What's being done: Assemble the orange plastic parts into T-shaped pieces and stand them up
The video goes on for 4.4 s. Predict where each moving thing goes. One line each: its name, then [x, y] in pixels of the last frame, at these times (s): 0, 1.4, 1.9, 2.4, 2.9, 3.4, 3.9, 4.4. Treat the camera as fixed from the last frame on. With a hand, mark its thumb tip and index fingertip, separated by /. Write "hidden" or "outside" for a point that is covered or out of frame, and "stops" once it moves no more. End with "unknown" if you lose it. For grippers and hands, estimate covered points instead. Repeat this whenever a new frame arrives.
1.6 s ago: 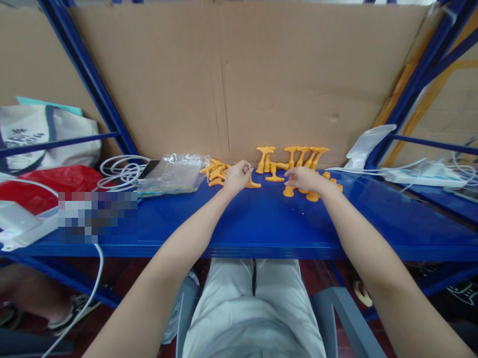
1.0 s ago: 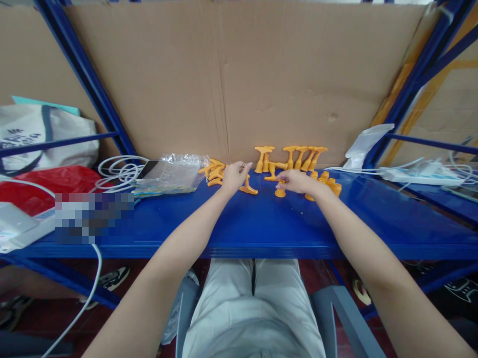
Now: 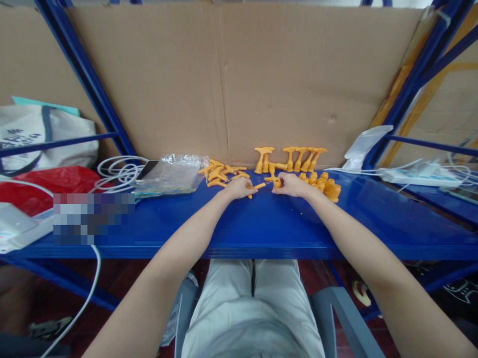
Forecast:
orange T-shaped corkscrew handle: [253, 190] [251, 179] stops
orange flared plastic base: [277, 184] [272, 179] stops
left hand: [257, 190]/[251, 193] [251, 183]/[251, 178] [250, 180]/[249, 174] [248, 179]/[248, 174] [247, 179]/[248, 173] [251, 179]/[248, 174] stops
right hand: [274, 191]/[276, 186] [271, 183]/[265, 174] [271, 174]/[275, 178] [273, 167]/[271, 178] [267, 173]/[275, 179] [268, 177]/[272, 171] [270, 166]/[276, 182] [271, 165]/[275, 182]

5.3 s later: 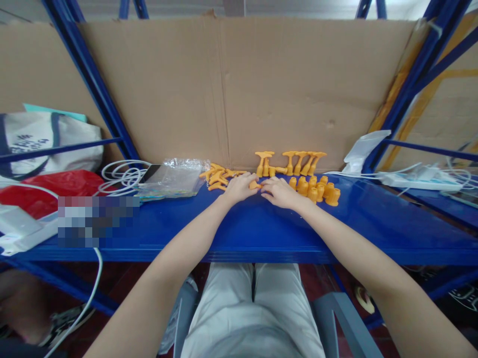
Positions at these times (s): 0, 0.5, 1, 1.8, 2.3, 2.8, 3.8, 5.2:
orange T-shaped corkscrew handle: [254, 185] [264, 171] [265, 170] [265, 171] [266, 171] [270, 164] hidden [252, 156]
orange flared plastic base: [270, 179] [270, 177] [271, 177] [270, 178] [270, 178] [272, 172] hidden [250, 170]
orange T-shaped corkscrew handle: hidden [243, 179] [243, 179] [244, 182] [246, 189] [243, 202] stops
left hand: [256, 188]/[257, 182] [241, 177]/[245, 171] [239, 186]/[241, 185] [242, 186]/[242, 182] [240, 184]/[240, 187] [243, 187]/[243, 187] [242, 189]/[246, 188] [242, 187]/[247, 185]
right hand: [261, 194]/[260, 196] [268, 183]/[266, 186] [268, 183]/[265, 186] [268, 183]/[265, 189] [268, 183]/[266, 189] [268, 177]/[265, 183] unknown

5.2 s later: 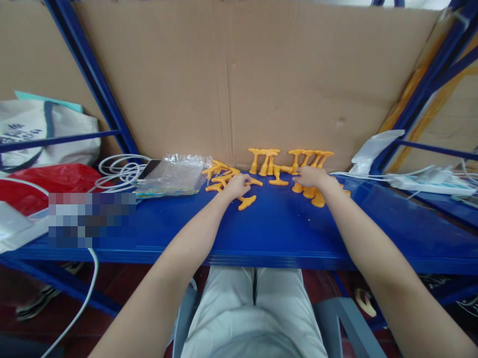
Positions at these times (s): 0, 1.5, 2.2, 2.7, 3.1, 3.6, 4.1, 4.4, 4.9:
orange flared plastic base: [298, 187] [295, 184] [292, 174] [281, 181] [280, 182] [277, 180] [276, 179] stops
left hand: [246, 186]/[250, 183] [255, 187]/[249, 191] [247, 179]/[251, 176] [245, 183]/[250, 179] [245, 182]/[249, 178] [252, 183]/[256, 178] stops
right hand: [294, 178]/[295, 176] [290, 186]/[295, 186] [291, 179]/[287, 172] [280, 185]/[273, 180] [278, 186]/[272, 182] [272, 184]/[265, 178] [276, 182]/[274, 174] [274, 176]/[275, 180] [272, 178]/[275, 177]

